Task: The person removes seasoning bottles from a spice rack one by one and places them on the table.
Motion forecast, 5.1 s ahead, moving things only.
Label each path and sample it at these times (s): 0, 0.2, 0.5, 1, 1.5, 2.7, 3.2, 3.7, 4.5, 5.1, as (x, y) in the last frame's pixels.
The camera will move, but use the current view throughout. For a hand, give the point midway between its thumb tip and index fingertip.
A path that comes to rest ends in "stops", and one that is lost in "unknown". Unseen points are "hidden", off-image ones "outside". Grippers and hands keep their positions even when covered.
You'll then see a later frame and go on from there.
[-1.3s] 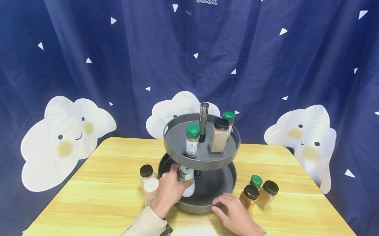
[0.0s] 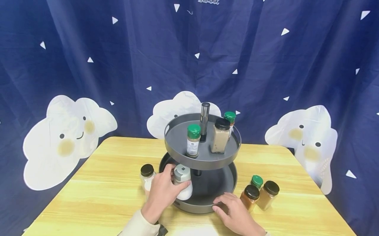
white seasoning jar with gray lid: (183, 182) (182, 182) (180, 182) (178, 182) (175, 181) (162, 172) (152, 167) (142, 165) (131, 168) (131, 181)
left hand: (183, 177) (182, 177) (180, 177) (177, 176) (175, 176) (161, 166) (149, 161) (139, 159) (126, 163) (127, 175)

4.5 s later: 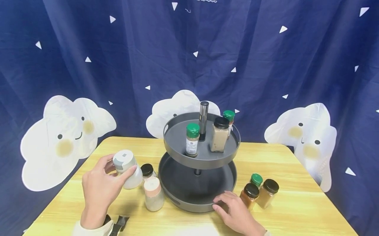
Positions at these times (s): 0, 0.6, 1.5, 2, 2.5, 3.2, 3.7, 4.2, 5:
white seasoning jar with gray lid: (129, 169) (130, 181) (133, 196) (134, 194) (134, 195) (128, 193) stops
left hand: (125, 163) (126, 175) (131, 190) (131, 189) (131, 186) (139, 167) (161, 160) (173, 151) (186, 141)

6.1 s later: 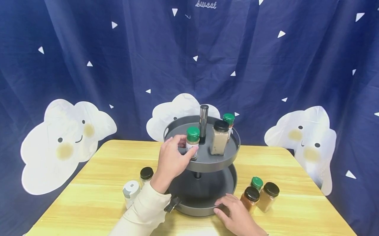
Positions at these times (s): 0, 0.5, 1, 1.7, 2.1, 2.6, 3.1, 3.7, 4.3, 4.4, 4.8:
green-capped bottle of pale seasoning: (192, 143) (190, 142) (188, 142) (188, 142) (186, 141) (184, 139) (181, 142) (173, 146) (165, 151) (164, 153) (157, 156)
left hand: (191, 144) (190, 143) (187, 143) (187, 143) (185, 143) (183, 140) (180, 143) (172, 146) (165, 149) (164, 151) (155, 153)

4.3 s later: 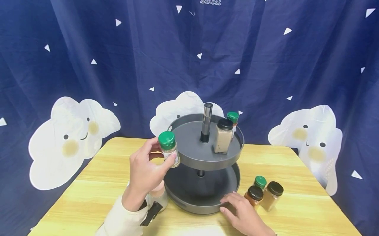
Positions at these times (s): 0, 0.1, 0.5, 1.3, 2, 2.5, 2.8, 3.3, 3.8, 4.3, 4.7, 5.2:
green-capped bottle of pale seasoning: (169, 149) (168, 151) (162, 154) (155, 164) (155, 172) (154, 179) (152, 182) (152, 189) (150, 196) (149, 201) (149, 205) (149, 209)
left hand: (169, 147) (168, 149) (160, 151) (153, 160) (155, 167) (153, 174) (151, 179) (152, 184) (152, 192) (152, 199) (152, 204) (153, 208)

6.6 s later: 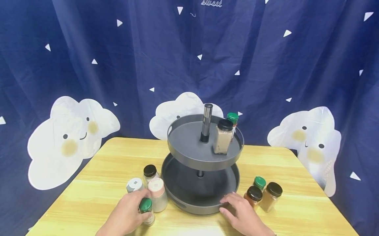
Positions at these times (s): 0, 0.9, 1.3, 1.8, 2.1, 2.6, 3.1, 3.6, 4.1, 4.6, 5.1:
black-capped square bottle of beige powder: (223, 137) (223, 137) (223, 137) (223, 137) (223, 137) (223, 137) (223, 138) (223, 138) (224, 136) (226, 134) (230, 131)
left hand: (150, 210) (157, 198) (180, 207) (193, 216) (193, 216) (191, 216) stops
right hand: (219, 208) (221, 201) (229, 184) (240, 161) (239, 147) (228, 137) (225, 136) (226, 136) (227, 135) (230, 133) (233, 130)

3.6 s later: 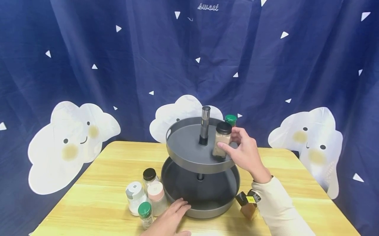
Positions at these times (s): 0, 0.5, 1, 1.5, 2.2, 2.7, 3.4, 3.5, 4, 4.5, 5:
black-capped square bottle of beige powder: (221, 140) (222, 138) (225, 136) (229, 133) (235, 129) (243, 129) (253, 131) (254, 132) (258, 137) (261, 141) (265, 146)
right hand: (225, 139) (225, 137) (228, 135) (231, 132) (239, 128) (247, 128) (257, 131) (258, 131) (261, 137) (265, 140) (268, 144)

